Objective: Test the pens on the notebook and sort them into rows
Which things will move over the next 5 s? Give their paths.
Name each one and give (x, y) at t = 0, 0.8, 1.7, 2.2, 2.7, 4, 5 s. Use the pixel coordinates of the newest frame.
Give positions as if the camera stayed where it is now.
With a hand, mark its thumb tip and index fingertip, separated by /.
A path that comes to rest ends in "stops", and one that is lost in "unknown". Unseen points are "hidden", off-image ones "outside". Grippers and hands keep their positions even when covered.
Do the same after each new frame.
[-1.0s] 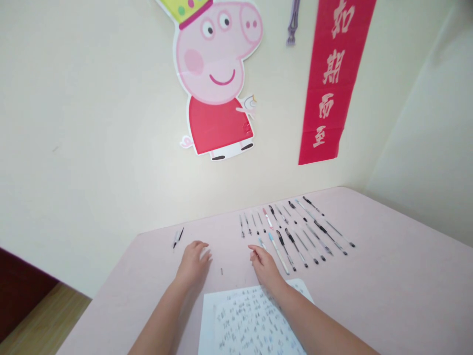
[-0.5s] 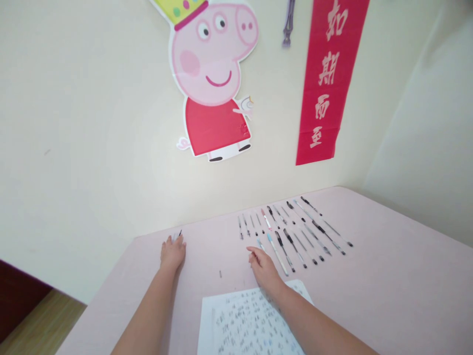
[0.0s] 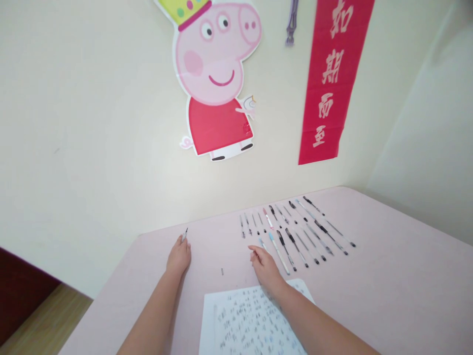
black-tipped clear pen: (186, 235) (218, 232) (229, 232) (225, 241) (219, 260) (175, 238) hidden
left hand: (188, 245)/(186, 239) (220, 270)/(219, 255) (215, 266)/(222, 253) (215, 264)/(220, 248) (217, 270)/(224, 255) (175, 242)/(177, 240) (184, 242)/(186, 237)
right hand: (253, 254)/(248, 248) (253, 254)/(247, 248) (232, 252)/(227, 242) (222, 257)/(223, 244) (221, 280)/(218, 264) (238, 286)/(234, 269) (244, 278)/(239, 265)

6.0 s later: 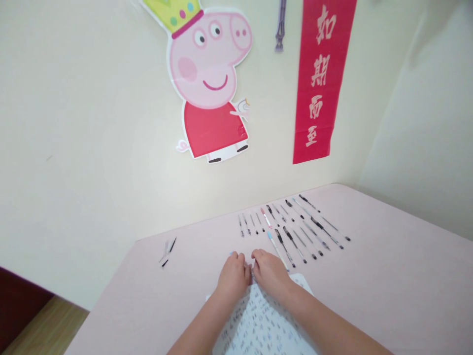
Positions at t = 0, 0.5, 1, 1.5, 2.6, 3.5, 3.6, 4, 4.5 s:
pale blue patterned pen: (220, 247) (196, 243) (178, 249) (167, 245) (176, 243) stops
gray clear pen: (241, 226) (241, 226) (241, 226) (241, 226) (242, 222) (175, 240) (175, 240) (177, 238) (181, 240)
left hand: (247, 266)/(245, 267) (198, 255)/(198, 254) (176, 265)/(180, 268) (163, 259)/(165, 260) (243, 237)/(246, 232) (177, 253)/(178, 256) (175, 253)/(177, 257) (175, 252)/(177, 255) (210, 240)/(212, 230)

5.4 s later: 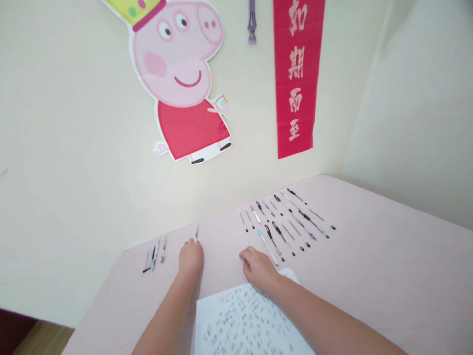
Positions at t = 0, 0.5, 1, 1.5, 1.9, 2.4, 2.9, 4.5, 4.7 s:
gray clear pen: (197, 234) (172, 242) (171, 242) (169, 248) stops
clear pen with black end: (244, 222) (244, 222) (244, 222) (244, 222) (240, 219) (223, 226) (181, 241) (177, 245) (177, 245)
left hand: (196, 248)/(198, 249) (169, 255)/(173, 257) (173, 251)/(175, 252) (239, 235)/(244, 227) (242, 232)/(246, 230) (226, 241)/(230, 239) (182, 257)/(189, 250) (250, 231)/(255, 226) (246, 232)/(249, 230)

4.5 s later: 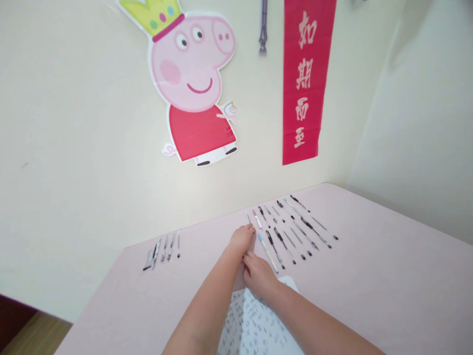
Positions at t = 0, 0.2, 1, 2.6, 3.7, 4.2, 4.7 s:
clear pen with black end: (251, 222) (246, 222) (196, 238) (187, 244) stops
white pen with blue cap: (268, 251) (268, 251) (268, 251) (249, 239) (135, 294) (129, 301) (111, 324)
left hand: (252, 236)/(256, 231) (248, 236)/(251, 235) (192, 251)/(196, 251) (248, 250)/(248, 249) (126, 312)/(129, 311) (160, 284)/(153, 278) (223, 287)/(222, 291)

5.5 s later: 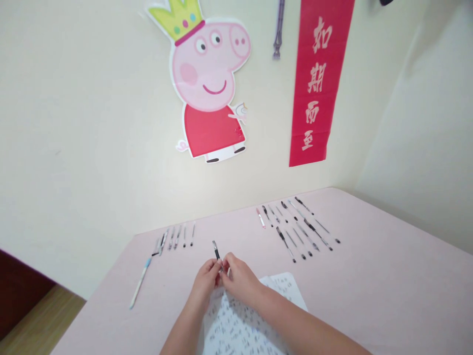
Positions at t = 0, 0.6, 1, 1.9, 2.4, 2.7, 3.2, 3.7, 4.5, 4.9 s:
black-grip gel pen: (221, 263) (158, 273) stops
black-grip gel pen: (285, 244) (285, 244) (285, 244) (277, 244) (230, 271) (190, 266) (166, 271) (166, 269) (168, 264) (168, 264)
pink and white pen: (260, 217) (260, 217) (260, 217) (260, 217) (260, 217) (260, 217) (260, 217) (260, 217) (259, 219) (253, 228)
left hand: (223, 259)/(223, 268) (158, 278)/(157, 284) (154, 275)/(153, 279) (200, 261)/(200, 259) (228, 264)/(228, 266) (191, 260)/(191, 262) (165, 271)/(160, 272) (158, 284)/(162, 282) (176, 264)/(177, 259) (204, 265)/(205, 262)
right hand: (224, 274)/(223, 269) (231, 271)/(227, 258) (233, 269)/(227, 256) (282, 246)/(278, 240) (231, 275)/(230, 269) (231, 270)/(233, 266) (236, 267)/(235, 265) (253, 249)/(252, 253) (257, 234)/(256, 232) (244, 246)/(241, 246)

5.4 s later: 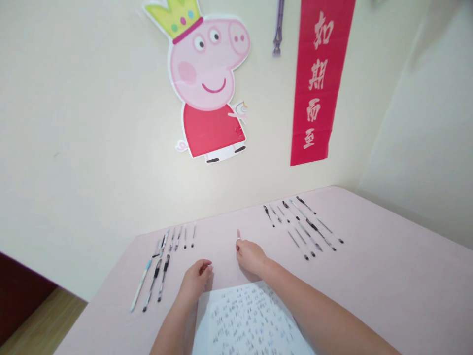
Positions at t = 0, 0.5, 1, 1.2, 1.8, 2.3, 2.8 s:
pink and white pen: (239, 238) (188, 262) (176, 265) stops
clear pen with black end: (298, 245) (298, 245) (298, 245) (298, 245) (291, 247) (286, 249) (237, 272)
left hand: (213, 265)/(212, 265) (191, 261)/(192, 265) (177, 268)/(174, 271) (175, 275)/(174, 272) (174, 272)/(174, 269) (197, 261)/(197, 258) (237, 267)/(237, 278)
right hand: (241, 252)/(238, 252) (211, 292)/(204, 269) (231, 280)/(226, 258) (244, 264)/(240, 256) (290, 241)/(289, 240) (287, 249)/(287, 249) (237, 274)/(239, 278)

